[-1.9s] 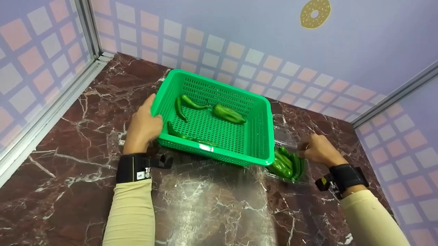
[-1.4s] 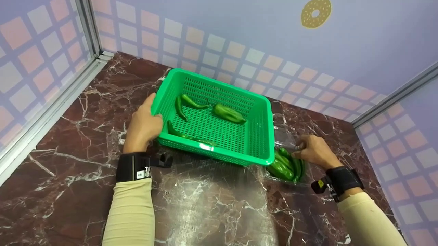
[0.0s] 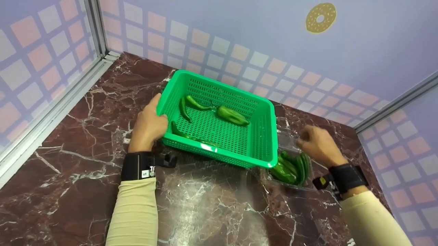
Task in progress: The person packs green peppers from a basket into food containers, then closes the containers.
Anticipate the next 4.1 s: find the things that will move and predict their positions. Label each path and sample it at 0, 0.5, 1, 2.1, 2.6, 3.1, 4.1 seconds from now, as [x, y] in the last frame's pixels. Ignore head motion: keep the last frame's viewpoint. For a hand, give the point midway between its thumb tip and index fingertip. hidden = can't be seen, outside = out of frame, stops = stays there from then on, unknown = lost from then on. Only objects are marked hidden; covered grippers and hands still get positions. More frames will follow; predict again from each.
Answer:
large thick green pepper: [233, 116] [233, 116] [224, 117] [224, 118] [224, 118] [224, 117] [245, 105]
right hand: [293, 139] [242, 106] [221, 120] [223, 123] [223, 123] [220, 119] [243, 114]

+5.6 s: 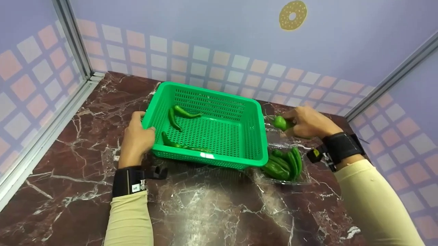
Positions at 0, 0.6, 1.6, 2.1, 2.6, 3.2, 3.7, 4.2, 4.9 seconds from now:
large thick green pepper: [283, 124] [289, 150] [285, 161] [284, 158] stops
short slim green pepper: hidden hidden hidden hidden hidden hidden [196, 144] [194, 136] [194, 129]
right hand: [281, 132] [282, 152] [278, 152] [279, 152] [265, 124] [209, 126] [196, 149] [197, 141] [193, 129]

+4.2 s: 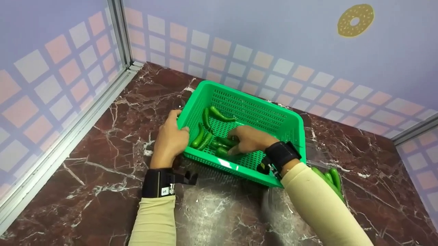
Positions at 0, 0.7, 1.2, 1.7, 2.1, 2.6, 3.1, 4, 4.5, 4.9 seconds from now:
short slim green pepper: [225, 141] [226, 134] [230, 133] [258, 124] [285, 129] [319, 143] [325, 178] hidden hidden hidden
right hand: [228, 147] [225, 134] [231, 131] [261, 123] [288, 132] [321, 148] [328, 184] [314, 198] [308, 163] [263, 132]

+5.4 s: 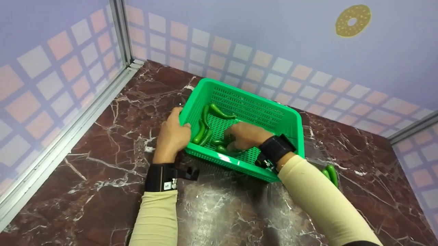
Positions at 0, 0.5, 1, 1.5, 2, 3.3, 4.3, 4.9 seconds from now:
pair of green peppers: [222, 146] [229, 144] [230, 138] [227, 139] [230, 138] [250, 125] [265, 134] [314, 154]
right hand: [225, 142] [232, 141] [222, 129] [224, 142] [227, 141] [245, 124] [260, 134] [312, 155]

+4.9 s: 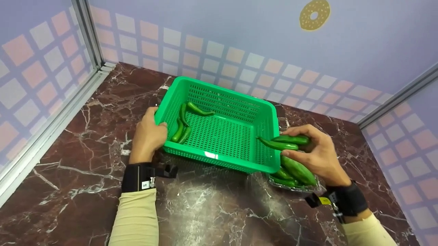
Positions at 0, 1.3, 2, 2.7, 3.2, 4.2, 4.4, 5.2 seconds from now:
pair of green peppers: [285, 142] [288, 177] [288, 178] [283, 176] [287, 178] stops
slender dark green pepper: [185, 135] [185, 135] [185, 135] [185, 135] [185, 135] [192, 131] [210, 130] hidden
right hand: [284, 143] [284, 173] [300, 176] [287, 179] [290, 161] [187, 132] [207, 133] [215, 125]

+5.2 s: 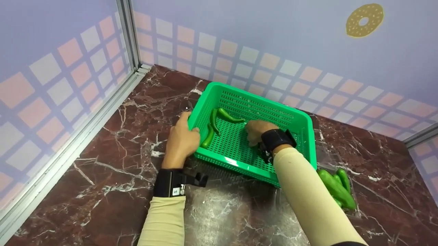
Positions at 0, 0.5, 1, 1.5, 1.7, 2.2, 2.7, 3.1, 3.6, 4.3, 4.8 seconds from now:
slender dark green pepper: hidden hidden [258, 150] [279, 133] [310, 135] [340, 178] [329, 190] [329, 192] [328, 192] hidden hidden
right hand: [244, 133] [246, 134] [247, 137] [275, 120] [311, 124] [345, 176] [334, 189] [334, 190] [339, 192] [288, 123] [220, 122]

